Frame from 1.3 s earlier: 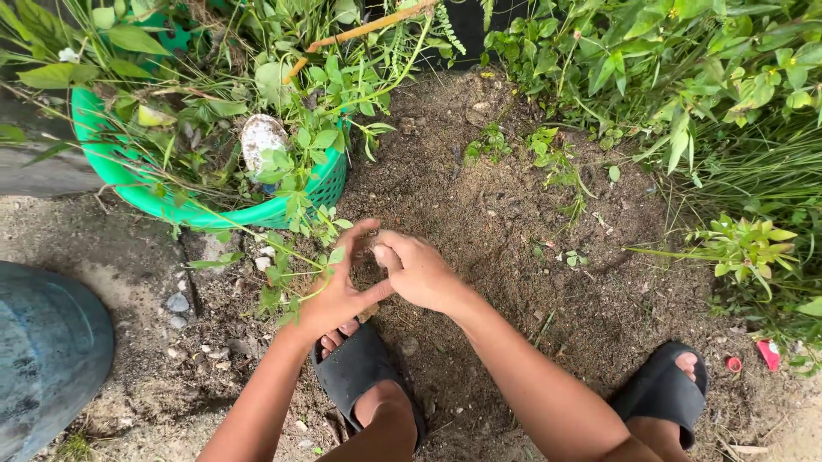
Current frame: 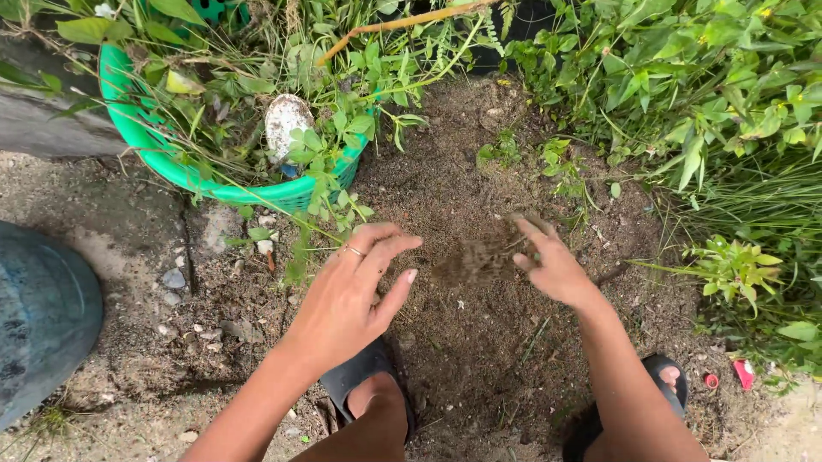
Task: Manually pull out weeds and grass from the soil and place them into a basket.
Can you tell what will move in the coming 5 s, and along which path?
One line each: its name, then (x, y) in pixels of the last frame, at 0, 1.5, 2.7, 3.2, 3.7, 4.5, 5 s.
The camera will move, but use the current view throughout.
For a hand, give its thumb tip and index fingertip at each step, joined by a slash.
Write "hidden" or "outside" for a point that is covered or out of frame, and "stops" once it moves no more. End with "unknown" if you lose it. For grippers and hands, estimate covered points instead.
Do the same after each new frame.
leafy weed bunch with roots: (578, 83) (580, 83) (617, 229) (575, 322) (452, 327) (423, 312) (442, 334)
left hand: (407, 275)/(409, 239) (376, 293)/(382, 255) (437, 305)/(442, 284) (444, 348)/(438, 338) (470, 292)/(474, 313) (420, 265)/(426, 303) (445, 251)/(468, 277)
right hand: (517, 251)/(512, 226) (519, 127)/(521, 87) (545, 176)/(550, 200) (530, 286)/(538, 297) (477, 247)/(481, 266) (535, 171)/(528, 187) (514, 263)/(511, 295)

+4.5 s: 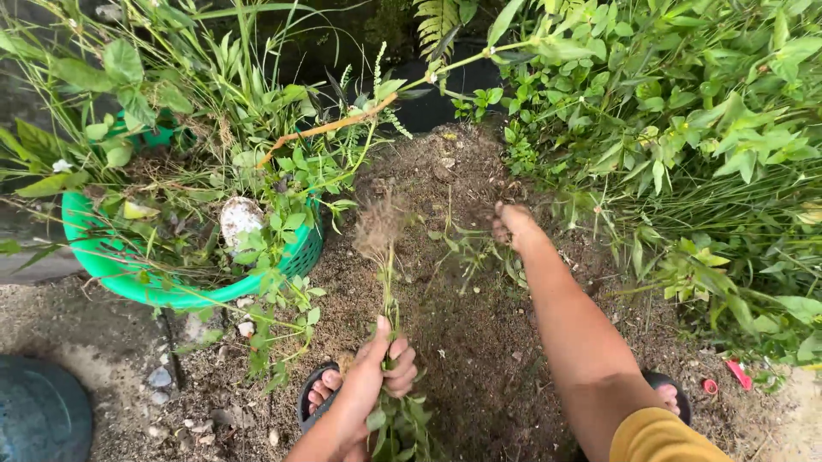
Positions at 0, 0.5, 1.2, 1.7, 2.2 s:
leafy weed bunch with roots: (394, 366) (423, 383) (310, 297) (151, 218) (178, 241)
left hand: (384, 321)/(395, 357) (409, 300)/(439, 320) (317, 206)/(335, 256) (171, 170)/(155, 184) (233, 254)/(233, 237)
right hand: (494, 202)/(491, 218) (482, 299)/(486, 329) (502, 202)/(498, 223) (524, 198)/(517, 210) (401, 243)/(387, 243)

